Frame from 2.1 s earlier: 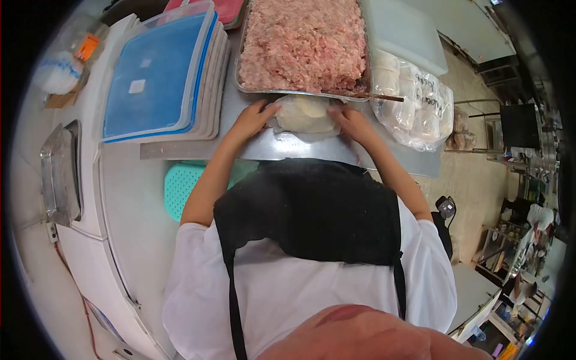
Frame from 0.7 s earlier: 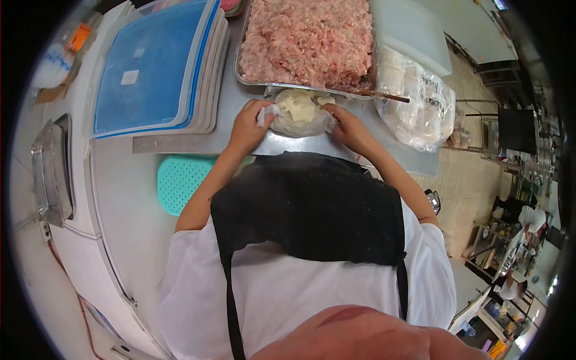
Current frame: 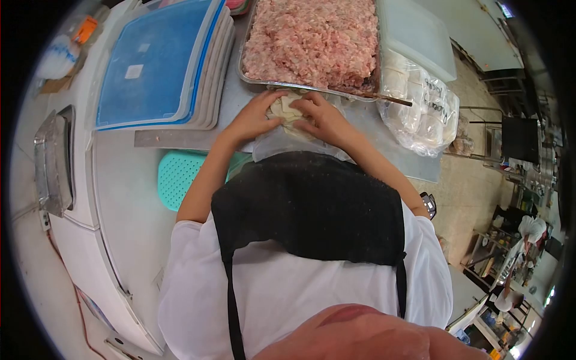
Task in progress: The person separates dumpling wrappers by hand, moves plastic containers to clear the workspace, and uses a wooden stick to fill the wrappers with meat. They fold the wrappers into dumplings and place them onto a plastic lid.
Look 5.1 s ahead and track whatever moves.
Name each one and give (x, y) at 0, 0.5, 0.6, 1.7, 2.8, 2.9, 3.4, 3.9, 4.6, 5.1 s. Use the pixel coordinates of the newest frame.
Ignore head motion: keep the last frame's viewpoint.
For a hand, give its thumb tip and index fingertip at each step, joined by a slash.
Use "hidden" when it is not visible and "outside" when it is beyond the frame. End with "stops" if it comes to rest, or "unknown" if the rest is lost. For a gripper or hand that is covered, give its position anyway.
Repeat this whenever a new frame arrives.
pile of dumpling wrappers: (290, 112) (299, 114) (301, 114) (298, 110) (304, 117) (306, 117) (309, 121) (308, 119) (299, 115) (295, 116)
small dough scrap: hidden hidden hidden hidden hidden hidden (332, 125) (333, 123) (345, 123) (358, 110)
left hand: (279, 118)/(284, 98) (276, 126)/(279, 104) (277, 121)/(278, 101) (282, 102)/(280, 91) (300, 122)/(296, 111) (302, 116)/(298, 106) (298, 114)/(298, 104) (310, 117)/(312, 101) (289, 125)/(287, 108) (283, 140)/(273, 129)
right hand: (299, 121)/(298, 107) (332, 113)/(334, 110) (335, 112)/(336, 109) (321, 118)/(328, 116) (311, 125)/(313, 110) (315, 123)/(316, 108) (334, 118)/(336, 116) (336, 112)/(328, 113) (350, 130)/(344, 121) (342, 129)/(340, 119)

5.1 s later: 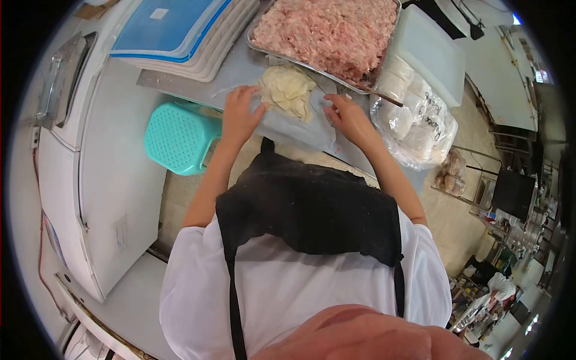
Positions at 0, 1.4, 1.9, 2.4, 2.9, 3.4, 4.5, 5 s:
round dumpling wrapper: hidden hidden hidden hidden (298, 79) (296, 77) (307, 68) (300, 64)
left hand: (266, 105)/(260, 92) (286, 60)/(291, 54) (282, 87)/(287, 77) (282, 83)/(288, 70) (282, 79)/(289, 64) (292, 62)/(298, 66) (300, 71)/(301, 64) (294, 68)/(292, 61)
right hand: (326, 111)/(328, 102) (345, 151)/(344, 146) (345, 86)/(339, 76) (318, 94)/(317, 90) (315, 87)/(315, 87) (314, 79)/(309, 77) (307, 68)/(303, 72) (304, 64)/(305, 66)

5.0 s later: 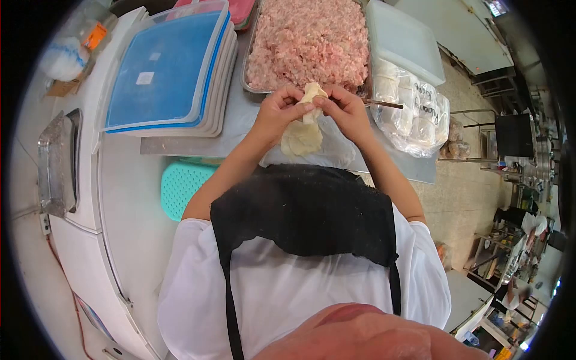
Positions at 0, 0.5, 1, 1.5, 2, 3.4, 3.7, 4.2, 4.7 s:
round dumpling wrapper: (311, 101) (326, 123) (330, 126) hidden hidden hidden hidden hidden hidden
round dumpling wrapper: hidden hidden hidden hidden hidden (286, 100) (320, 118) (316, 115) (310, 120)
left hand: (307, 106)/(302, 99) (298, 132)/(299, 118) (305, 132)/(309, 119) (270, 116)/(271, 108) (289, 122)/(290, 117) (269, 94)/(275, 77) (318, 113)/(325, 93) (312, 108)/(317, 106) (305, 133)/(301, 121)
right hand: (316, 101)/(316, 102) (328, 111)/(335, 121) (333, 116)/(341, 125) (321, 116)/(316, 112) (327, 125)/(319, 111) (329, 126)/(336, 127) (324, 116)/(325, 111) (325, 124)/(326, 125) (324, 125)/(328, 127)

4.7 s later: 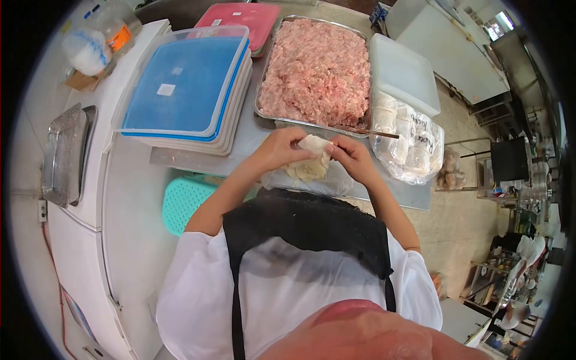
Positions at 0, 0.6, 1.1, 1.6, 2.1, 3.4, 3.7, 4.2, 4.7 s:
round dumpling wrapper: (314, 146) (312, 144) (294, 145) (280, 130) (279, 120) (303, 141) (298, 131) (310, 101) (319, 85)
wooden stick: (369, 132) (369, 132) (358, 128) (356, 129) (335, 114) (335, 115) (336, 117) (342, 124) (338, 104)
left hand: (309, 158)/(307, 147) (311, 149)/(312, 142) (303, 148)/(303, 144) (278, 119)/(284, 115) (276, 108)/(282, 107) (297, 131)/(304, 129) (292, 120)/(300, 119) (303, 87)/(310, 87) (299, 66)/(320, 69)
right hand: (326, 151)/(330, 153) (329, 153)/(331, 147) (365, 131)/(373, 128) (370, 137)/(371, 137) (347, 122)/(346, 120) (344, 119)/(350, 119) (343, 120)/(350, 122) (352, 128)/(346, 141) (351, 122)/(351, 114)

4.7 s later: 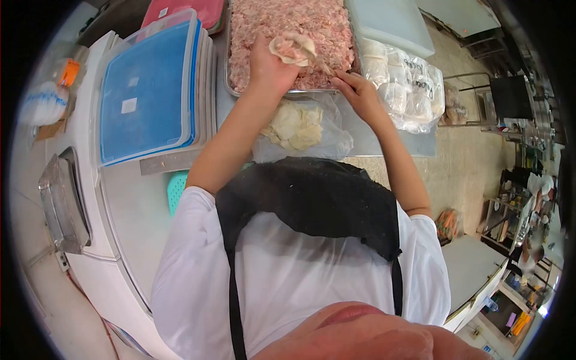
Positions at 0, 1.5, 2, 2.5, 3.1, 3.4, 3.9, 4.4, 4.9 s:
round dumpling wrapper: (292, 49) (285, 64) (292, 61) (303, 69) (301, 71) (280, 63) (276, 75) (282, 84) (306, 83)
wooden stick: (320, 63) (340, 72) (344, 66) (341, 77) (347, 70) (357, 90) (344, 73) (339, 74) (335, 88)
left hand: (262, 34)/(289, 30) (305, 81)/(298, 70) (313, 77)/(300, 62) (321, 81)/(318, 66) (320, 83)/(308, 66) (302, 72)/(289, 63) (294, 82)/(285, 63) (303, 94)/(294, 82) (333, 105)/(324, 76)
right hand: (338, 82)/(337, 72) (364, 82)/(361, 75) (370, 87)/(367, 76) (367, 97)/(361, 86) (380, 89)/(373, 76) (388, 92)/(384, 84) (365, 72)/(373, 70) (357, 81)/(355, 85) (362, 101)/(357, 91)

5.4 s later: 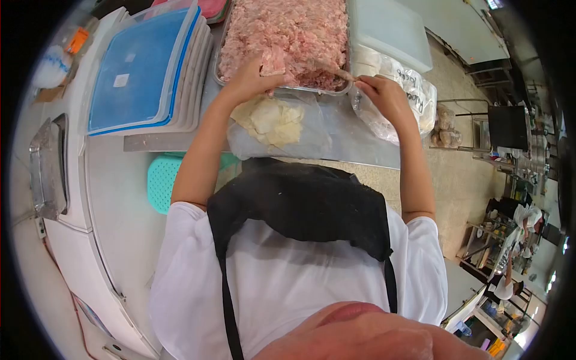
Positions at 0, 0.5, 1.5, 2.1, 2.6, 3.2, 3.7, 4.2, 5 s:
round dumpling wrapper: (272, 65) (286, 62) (299, 75) (164, 47) hidden hidden hidden hidden hidden
wooden stick: (337, 71) (319, 70) (338, 88) (354, 83) (315, 78) (280, 34) (286, 39) (348, 80) (362, 100)
left hand: (289, 82)/(281, 67) (302, 74)/(296, 62) (322, 89)/(309, 65) (173, 60)/(166, 39) (181, 9)/outside (212, 19)/outside (265, 45)/(283, 22) (347, 71)/(343, 31) (364, 164)/(365, 147)
right hand: (361, 84)/(362, 79) (348, 86)/(347, 76) (373, 99)/(368, 88) (374, 106)/(369, 101) (335, 104)/(334, 101) (299, 79)/(303, 69) (308, 80)/(311, 73) (365, 86)/(361, 77) (421, 159)/(420, 156)

